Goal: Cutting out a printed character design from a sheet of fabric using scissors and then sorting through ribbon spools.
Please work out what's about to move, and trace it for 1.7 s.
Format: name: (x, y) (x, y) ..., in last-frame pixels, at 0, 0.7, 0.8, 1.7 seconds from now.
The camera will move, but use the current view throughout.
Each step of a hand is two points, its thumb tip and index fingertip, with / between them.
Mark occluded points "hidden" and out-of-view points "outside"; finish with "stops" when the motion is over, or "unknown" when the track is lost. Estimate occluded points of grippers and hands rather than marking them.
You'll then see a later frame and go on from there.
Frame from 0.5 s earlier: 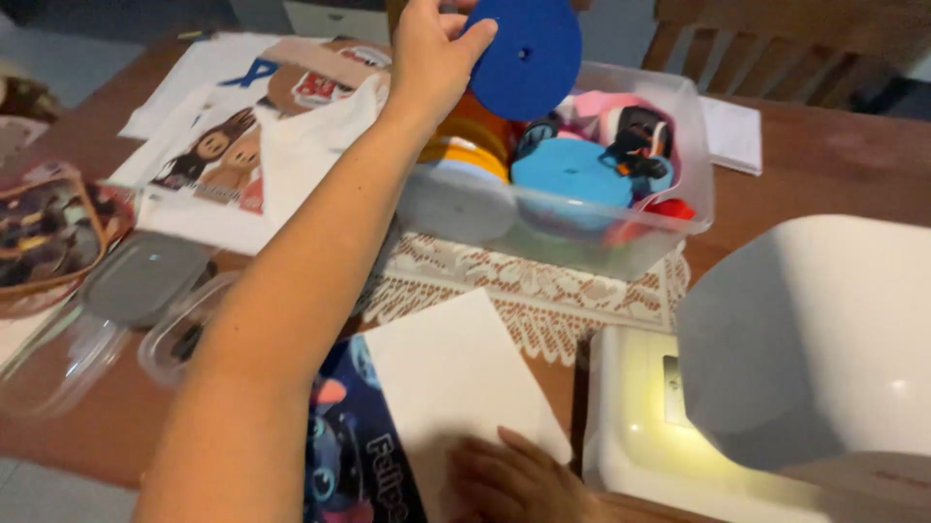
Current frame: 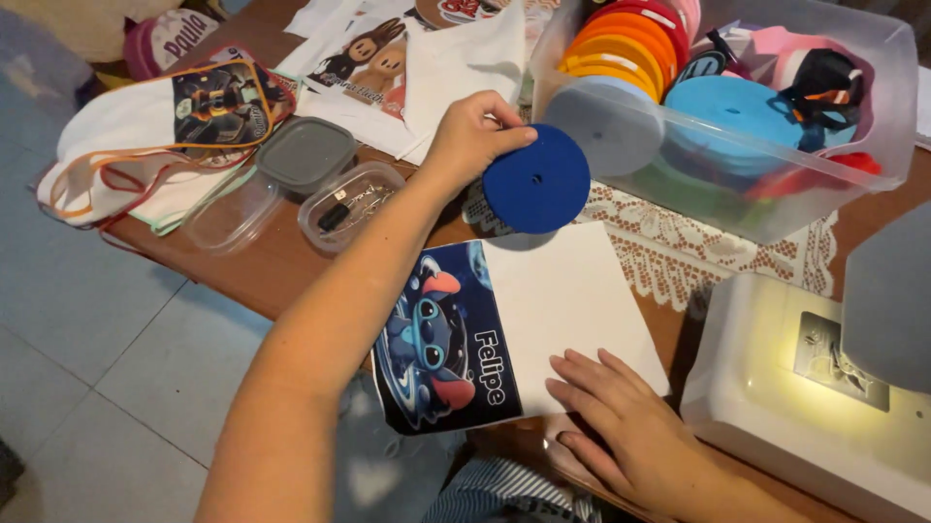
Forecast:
dark blue ribbon spool: (537, 179) (556, 249) (551, 251) (550, 264)
left hand: (535, 134)/(516, 131) (568, 206)/(566, 202) (560, 192)/(565, 191) (474, 155)/(475, 153)
right hand: (564, 436)/(547, 386) (576, 243)/(578, 203) (573, 238)/(574, 199) (580, 250)/(582, 215)

